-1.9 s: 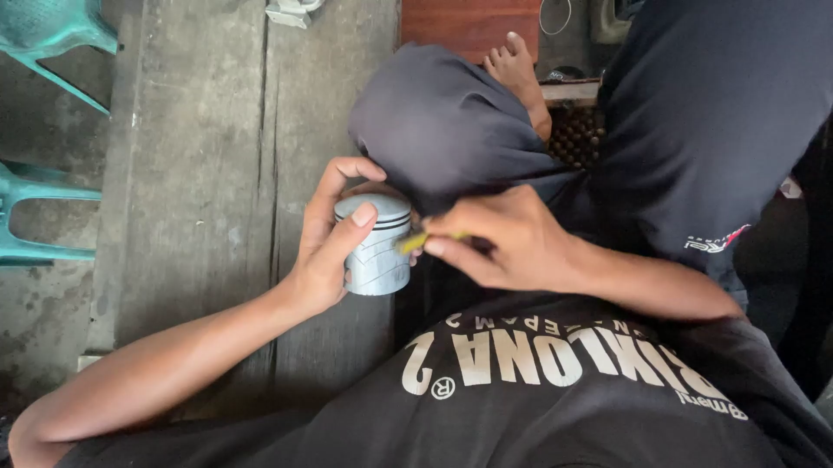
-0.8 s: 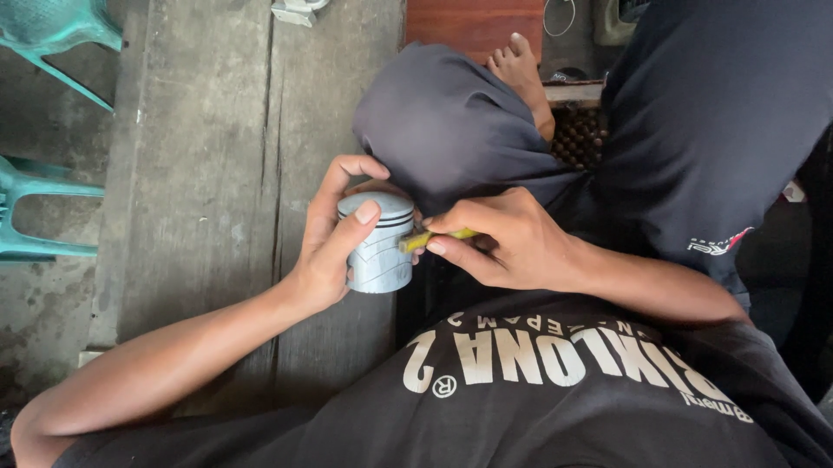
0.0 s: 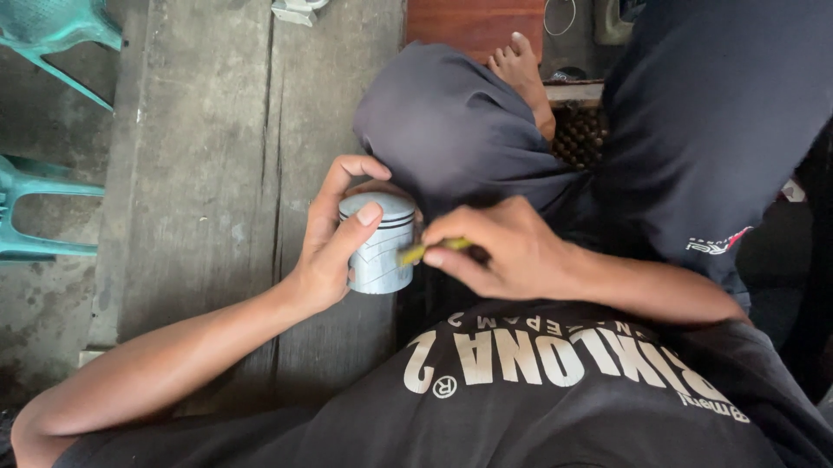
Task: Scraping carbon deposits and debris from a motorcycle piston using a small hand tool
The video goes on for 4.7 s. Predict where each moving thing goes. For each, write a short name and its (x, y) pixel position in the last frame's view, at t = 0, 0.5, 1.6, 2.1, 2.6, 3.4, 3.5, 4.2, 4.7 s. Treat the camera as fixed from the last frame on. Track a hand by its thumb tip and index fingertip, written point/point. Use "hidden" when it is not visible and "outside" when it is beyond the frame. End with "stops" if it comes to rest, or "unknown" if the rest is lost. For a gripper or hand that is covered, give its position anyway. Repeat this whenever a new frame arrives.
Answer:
small yellow scraping tool: (432, 247) (427, 265) (427, 264) (428, 266) (431, 255) (434, 249) (430, 261) stops
right hand: (431, 252)/(425, 240) (428, 268)/(415, 259) (426, 268)/(415, 257) (427, 269)/(413, 258) (432, 263)/(421, 248) (431, 253)/(418, 243) (427, 264)/(413, 256) stops

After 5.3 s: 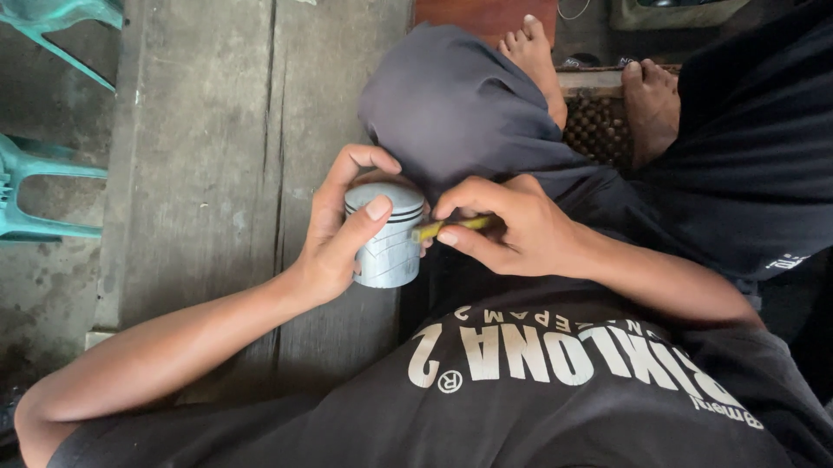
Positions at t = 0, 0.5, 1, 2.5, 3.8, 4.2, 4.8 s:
left hand: (381, 204)/(398, 175) (380, 202)/(398, 173) (373, 200)/(390, 175) (374, 199)/(391, 172) (382, 206)/(398, 174) (379, 206)/(395, 172) (382, 216)/(380, 185)
right hand: (445, 227)/(432, 213) (443, 227)/(430, 213) (444, 222)/(434, 207) (440, 237)/(461, 250) (441, 244)/(459, 249) (443, 241)/(463, 248) (455, 239)/(460, 234)

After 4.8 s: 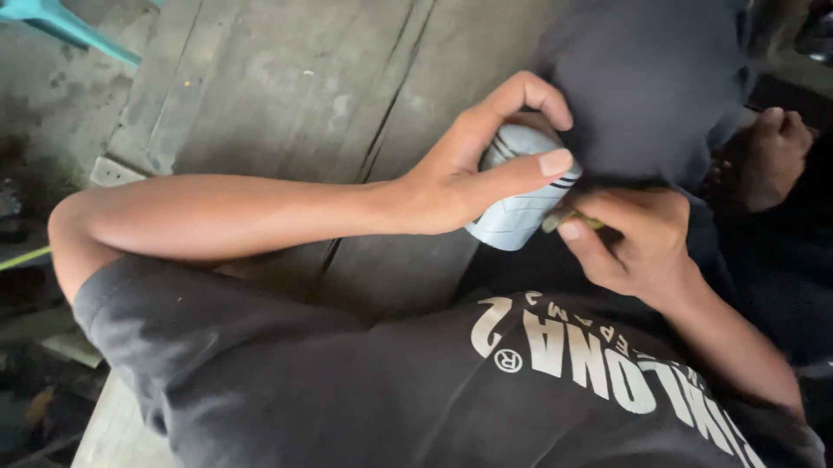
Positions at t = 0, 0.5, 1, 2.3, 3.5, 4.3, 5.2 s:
small yellow scraping tool: (573, 217) (584, 211) (584, 202) (566, 216) (556, 224) (574, 205) (566, 216)
right hand: (564, 219)/(569, 217) (577, 212)/(566, 222) (580, 207)/(595, 231) (563, 223)/(579, 230) (554, 229)/(563, 233) (570, 209)/(587, 230) (561, 223)/(580, 235)

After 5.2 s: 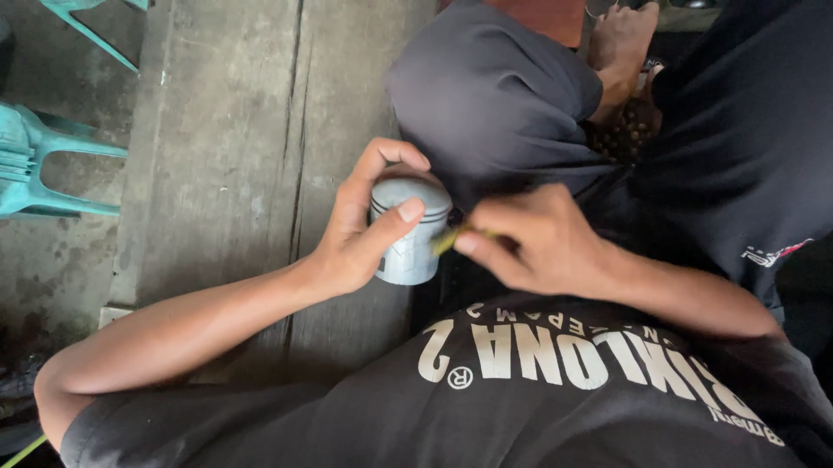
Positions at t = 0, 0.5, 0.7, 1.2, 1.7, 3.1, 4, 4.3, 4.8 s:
small yellow scraping tool: (463, 234) (472, 219) (457, 248) (456, 248) (469, 220) (459, 243) (454, 249) (451, 255) (466, 224)
right hand: (462, 241)/(482, 246) (469, 222)/(489, 230) (456, 254)/(475, 254) (457, 254)/(469, 253) (466, 225)/(483, 230) (458, 251)/(473, 254) (456, 256)/(466, 253) (453, 260)/(467, 261) (463, 230)/(491, 242)

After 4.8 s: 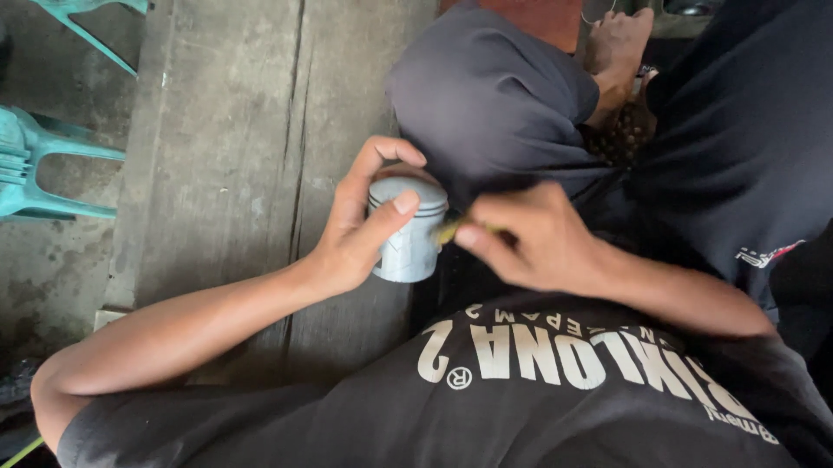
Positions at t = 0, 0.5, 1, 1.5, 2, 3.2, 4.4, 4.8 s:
small yellow scraping tool: (466, 226) (466, 228) (453, 249) (456, 246) (467, 222) (468, 221) (458, 247) (457, 244)
right hand: (464, 232)/(490, 244) (463, 235)/(480, 240) (455, 257)/(469, 258) (455, 252)/(469, 253) (465, 225)/(478, 229) (465, 226)/(480, 232) (451, 248)/(478, 263) (451, 246)/(475, 261)

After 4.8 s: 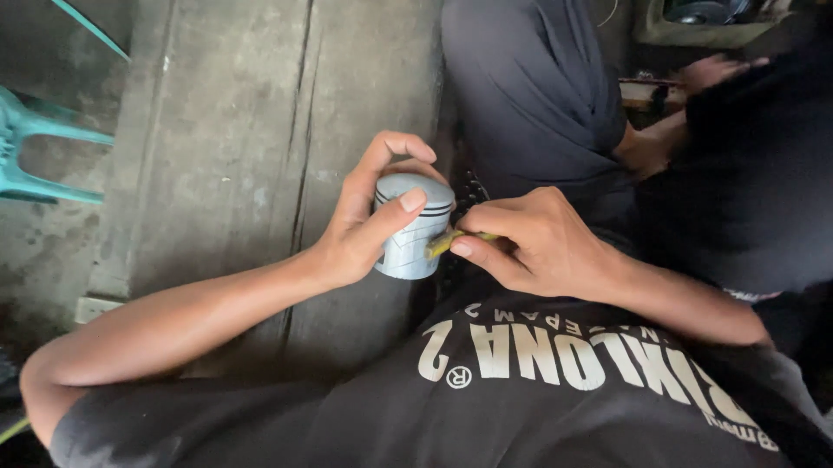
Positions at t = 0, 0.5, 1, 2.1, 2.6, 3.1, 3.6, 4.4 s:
silver motorcycle piston: (413, 226) (410, 229) (418, 228) (443, 301) (418, 241) (409, 195) (431, 204) (430, 228)
small yellow scraping tool: (462, 237) (456, 242) (456, 248) (537, 228) (706, 198) outside (480, 222) (474, 248)
left hand: (414, 196)/(428, 160) (414, 198)/(427, 160) (425, 198)/(439, 161) (453, 334)/(465, 273) (439, 246)/(441, 190) (422, 183)/(419, 137) (420, 166)/(433, 138) (433, 201)/(441, 160)
right hand: (457, 239)/(478, 254) (452, 243)/(473, 262) (454, 250)/(475, 267) (557, 245)/(621, 230) unknown

